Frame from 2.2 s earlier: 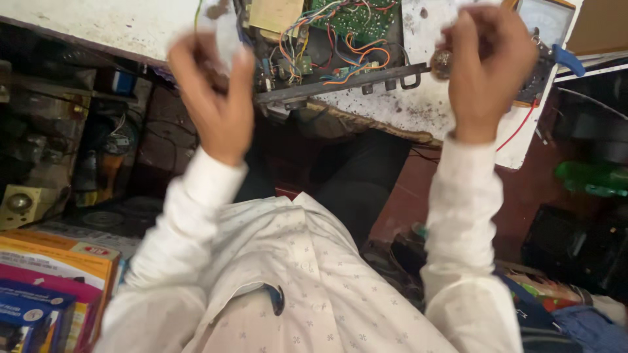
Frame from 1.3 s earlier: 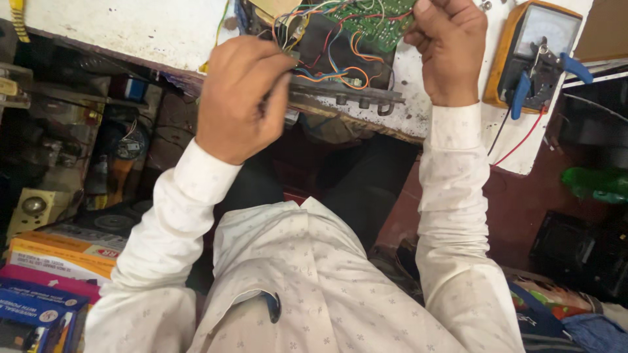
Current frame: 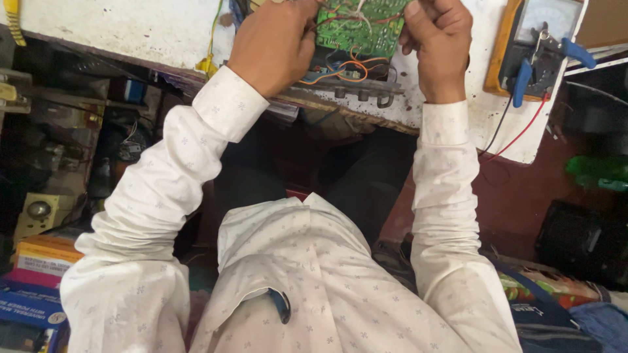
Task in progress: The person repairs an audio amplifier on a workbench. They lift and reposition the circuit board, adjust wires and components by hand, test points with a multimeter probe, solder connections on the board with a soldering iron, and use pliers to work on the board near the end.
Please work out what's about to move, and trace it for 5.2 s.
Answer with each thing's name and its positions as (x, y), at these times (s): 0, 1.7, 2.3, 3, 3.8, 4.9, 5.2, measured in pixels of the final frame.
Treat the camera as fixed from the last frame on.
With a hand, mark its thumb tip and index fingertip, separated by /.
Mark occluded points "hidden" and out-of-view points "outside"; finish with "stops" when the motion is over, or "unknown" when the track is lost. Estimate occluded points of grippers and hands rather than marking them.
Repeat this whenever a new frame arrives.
green circuit board: (359, 24) (376, 29) (356, 21) (356, 21) (356, 21) (347, 19) (353, 26)
right hand: (412, 5)/(407, 4) (413, 13)/(415, 6) (387, 48)/(391, 40) (370, 74)/(371, 58) (378, 51)/(377, 34) (385, 16)/(386, 2) (384, 17)/(388, 10)

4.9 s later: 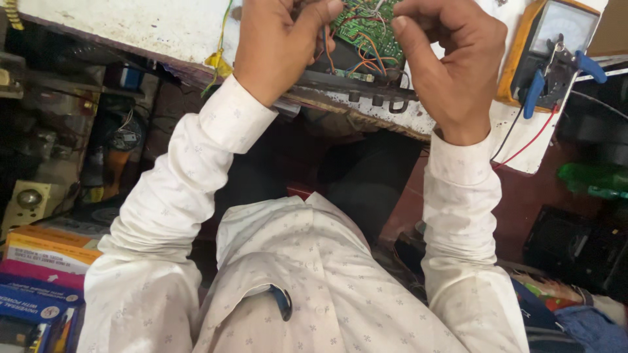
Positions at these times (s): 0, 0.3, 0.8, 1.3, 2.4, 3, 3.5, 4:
green circuit board: (369, 27) (372, 33) (386, 24) (400, 14) (402, 18) (399, 18) (409, 14) (407, 14)
left hand: (336, 3)/(331, 15) (338, 2)/(335, 22) (347, 14)/(345, 13) (363, 43)/(351, 34) (343, 5)/(343, 0) outside/(332, 10) (356, 37)/(350, 32) (353, 36)/(344, 36)
right hand: (404, 24)/(406, 10) (403, 25)/(407, 18) (425, 39)/(430, 35) (425, 30)/(426, 28) (438, 34)/(444, 28) (435, 35)/(439, 30) (442, 32)/(445, 27) (441, 32)/(444, 26)

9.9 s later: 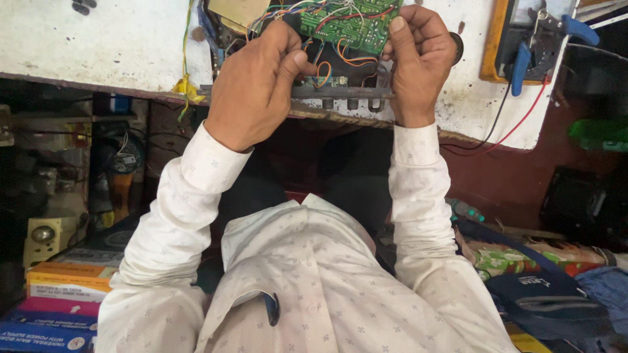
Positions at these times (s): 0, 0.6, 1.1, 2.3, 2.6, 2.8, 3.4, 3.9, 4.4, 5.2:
green circuit board: (349, 18) (350, 15) (353, 13) (362, 8) (358, 8) (359, 7) (358, 8) (357, 6) (357, 6) (356, 11)
left hand: (301, 52)/(290, 50) (301, 52)/(292, 52) (300, 51)/(291, 49) (305, 58)/(295, 52) (302, 60)/(291, 59) (302, 61)/(293, 57) (312, 71)/(306, 66) (299, 39)/(284, 36) (332, 41)/(305, 37) (318, 49)/(305, 48)
right hand: (396, 21)/(399, 14) (397, 23)/(399, 15) (396, 24)/(399, 16) (402, 20)/(403, 14) (397, 25)/(402, 18) (396, 22)/(400, 17) (397, 20)/(401, 13) (394, 22)/(396, 17) (395, 19)/(399, 14) (393, 31)/(395, 29)

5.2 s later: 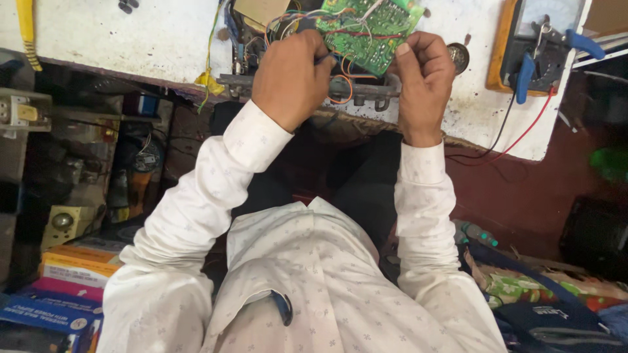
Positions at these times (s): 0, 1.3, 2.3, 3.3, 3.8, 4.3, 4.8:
yellow soldering iron: (25, 18) (25, 18) (25, 18) hidden hidden hidden (318, 129)
left hand: (331, 59)/(319, 57) (306, 2)/(309, 17) outside/(265, 31) unknown
right hand: (402, 45)/(404, 43) (444, 35)/(450, 34) (420, 50)/(419, 46) (437, 82)/(440, 76) (423, 125)/(412, 138) (374, 128)/(368, 133) (287, 165)/(306, 152)

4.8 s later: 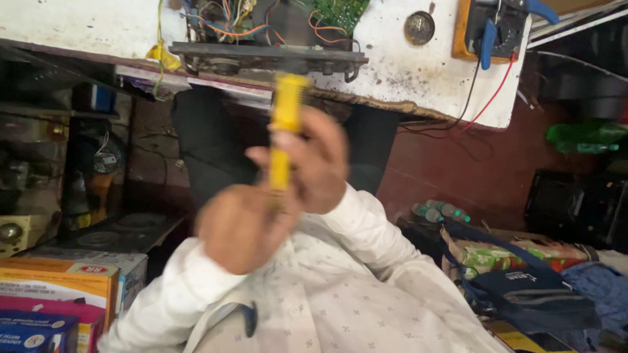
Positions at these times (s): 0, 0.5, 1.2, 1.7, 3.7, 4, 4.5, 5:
green circuit board: (339, 12) (339, 12) (339, 12) (339, 12) hidden hidden outside outside
yellow soldering iron: (286, 110) (438, 154) (483, 146) (475, 103) (406, 61) outside outside outside
left hand: (289, 186)/(274, 180) (368, 193)/(361, 188) (331, 180)/(331, 159) (317, 192)/(313, 190) unknown
right hand: (256, 150)/(275, 133) (443, 179)/(443, 154) (501, 160)/(479, 149) (463, 109)/(474, 95) (404, 85)/(401, 57) (376, 14)/outside outside (293, 8)/outside

